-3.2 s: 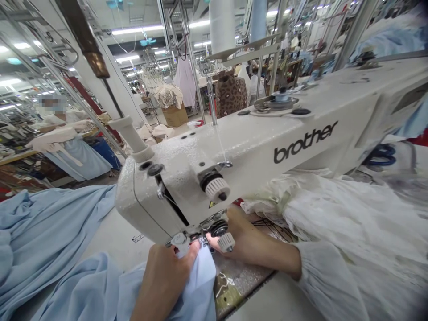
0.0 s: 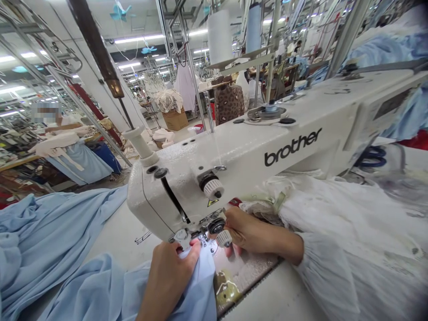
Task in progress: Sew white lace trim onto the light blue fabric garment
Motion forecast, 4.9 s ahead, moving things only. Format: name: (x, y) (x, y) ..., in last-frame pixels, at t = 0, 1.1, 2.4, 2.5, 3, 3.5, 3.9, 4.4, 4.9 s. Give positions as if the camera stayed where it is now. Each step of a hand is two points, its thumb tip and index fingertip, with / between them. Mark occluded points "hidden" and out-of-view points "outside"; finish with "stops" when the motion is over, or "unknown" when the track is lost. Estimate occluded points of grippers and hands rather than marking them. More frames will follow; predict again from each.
light blue fabric garment: (114, 292) (134, 292) (129, 295) (129, 296) (129, 288) (132, 284) (128, 279) (125, 280) outside
left hand: (192, 242)/(194, 254) (199, 278)/(196, 268) (208, 281)/(215, 280) (207, 281)/(214, 280) (200, 286)/(212, 276) (203, 284)/(215, 276) (198, 275)/(211, 268) (191, 259)/(202, 249) (191, 263)/(200, 258)
right hand: (206, 237)/(220, 245) (226, 229)/(225, 230) (223, 235)/(225, 238) (234, 217)/(231, 219) (229, 270)/(235, 274) (228, 279)/(230, 284) (229, 273)/(224, 282) (226, 274)/(226, 277) (218, 277)/(220, 284)

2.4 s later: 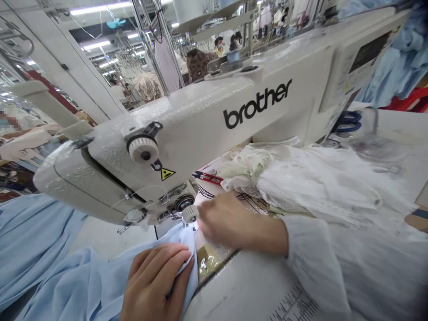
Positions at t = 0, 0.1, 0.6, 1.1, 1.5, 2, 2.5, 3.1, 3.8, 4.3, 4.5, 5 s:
light blue fabric garment: (94, 285) (94, 286) (97, 279) (101, 274) (98, 270) (95, 271) outside outside outside hidden outside outside
left hand: (185, 258)/(193, 256) (185, 258)/(193, 256) (180, 264)/(191, 253) (184, 261)/(195, 253) (179, 254)/(191, 246) (172, 240)/(183, 230) (170, 245)/(179, 238) outside outside unknown
right hand: (204, 214)/(206, 217) (214, 196)/(212, 198) (209, 245)/(215, 248) (208, 253)/(210, 257) (209, 248)/(205, 256) (207, 249)/(206, 252) (197, 253)/(201, 259) (194, 269)/(201, 267) outside outside outside outside

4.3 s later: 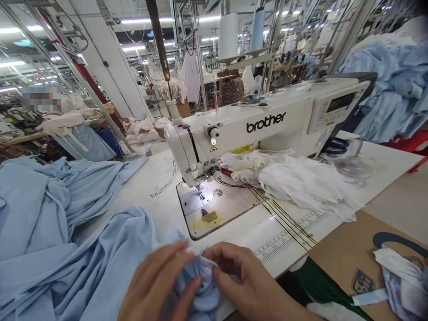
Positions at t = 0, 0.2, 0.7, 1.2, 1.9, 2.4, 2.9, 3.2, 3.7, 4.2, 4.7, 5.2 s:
light blue fabric garment: (117, 263) (117, 266) (123, 260) (123, 261) (114, 268) (125, 261) (128, 268) (130, 268) (126, 274) (125, 276) stops
right hand: (208, 274)/(204, 272) (221, 272)/(214, 271) (222, 267)/(212, 269) (208, 272)/(208, 274) (210, 275)/(209, 281) (210, 283)/(206, 280) (215, 274)/(221, 288) (210, 270)/(213, 282) (212, 275)/(215, 275) (211, 286)/(214, 276) (218, 300)/(215, 281) (213, 293)/(215, 279)

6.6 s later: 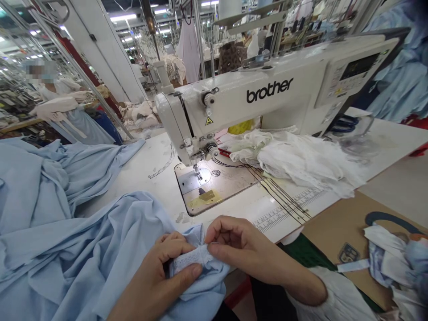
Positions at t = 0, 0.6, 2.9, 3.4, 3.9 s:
light blue fabric garment: (117, 250) (117, 251) (83, 292) (97, 280) (108, 277)
right hand: (208, 250)/(209, 248) (206, 243)/(207, 245) (196, 271)/(192, 270) (199, 273)/(188, 260) (201, 271)/(192, 258)

